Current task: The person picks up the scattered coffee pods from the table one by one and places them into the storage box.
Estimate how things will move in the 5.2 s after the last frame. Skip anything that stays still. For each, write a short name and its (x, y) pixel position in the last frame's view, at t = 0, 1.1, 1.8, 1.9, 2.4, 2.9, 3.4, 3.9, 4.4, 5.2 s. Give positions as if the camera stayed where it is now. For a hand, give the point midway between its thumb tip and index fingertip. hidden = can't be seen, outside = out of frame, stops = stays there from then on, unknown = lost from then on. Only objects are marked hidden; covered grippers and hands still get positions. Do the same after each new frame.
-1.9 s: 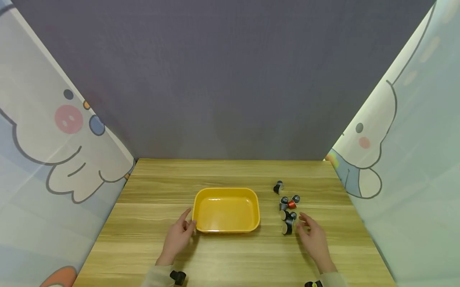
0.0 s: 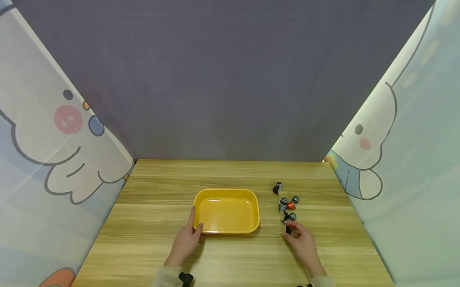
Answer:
black coffee pod: (287, 230) (287, 231) (287, 232) (287, 232) (287, 230) (288, 225) (289, 220) (287, 217) (284, 209) (274, 201)
right hand: (286, 233) (284, 234) (285, 235) (285, 235) (284, 233) (287, 229) (289, 224) (286, 220) (283, 213) (271, 204)

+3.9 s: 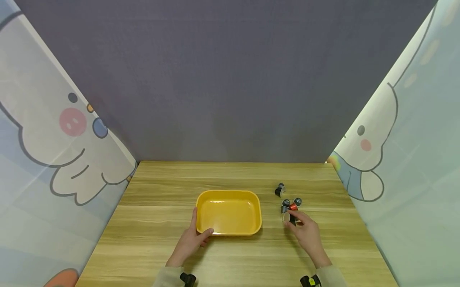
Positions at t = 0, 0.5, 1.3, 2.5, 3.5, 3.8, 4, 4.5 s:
black coffee pod: (290, 218) (286, 211) (276, 202) (259, 195) (241, 191) (236, 191) (233, 190) (228, 188)
right hand: (288, 221) (285, 214) (273, 206) (255, 200) (235, 195) (229, 195) (227, 194) (221, 193)

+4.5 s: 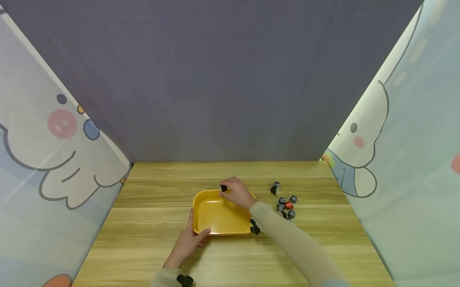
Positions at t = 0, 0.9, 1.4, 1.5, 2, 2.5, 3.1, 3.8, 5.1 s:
black coffee pod: (224, 188) (212, 190) (207, 196) (206, 197) (203, 199) (204, 208) stops
right hand: (217, 192) (205, 195) (200, 203) (199, 203) (198, 205) (198, 205) (201, 201) (217, 196) (291, 210)

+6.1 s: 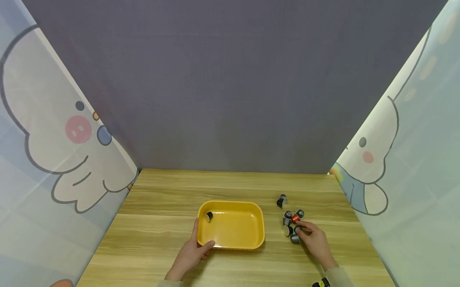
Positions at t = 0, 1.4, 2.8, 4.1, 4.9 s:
dark metallic coffee pod: (298, 230) (298, 229) (298, 213) (269, 202) (256, 200)
right hand: (299, 231) (302, 233) (301, 215) (268, 205) (254, 203)

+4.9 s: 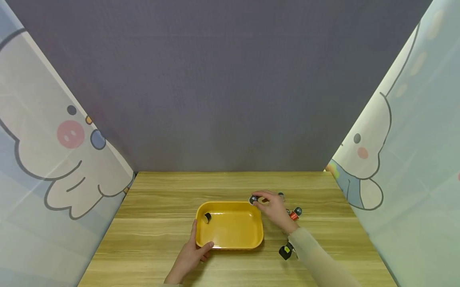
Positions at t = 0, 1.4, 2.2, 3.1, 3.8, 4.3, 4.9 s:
dark metallic coffee pod: (254, 199) (231, 197) (219, 202) (215, 210) (218, 217) stops
right hand: (252, 202) (227, 199) (215, 206) (212, 213) (212, 211) (213, 208) (223, 206)

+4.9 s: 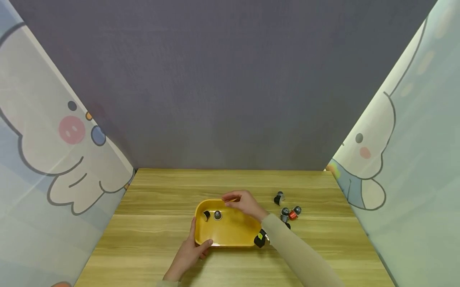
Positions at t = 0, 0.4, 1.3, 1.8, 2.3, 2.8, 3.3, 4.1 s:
right hand: (222, 205) (234, 207) (263, 215) (278, 218) (286, 225) (293, 236) (293, 239) (293, 245)

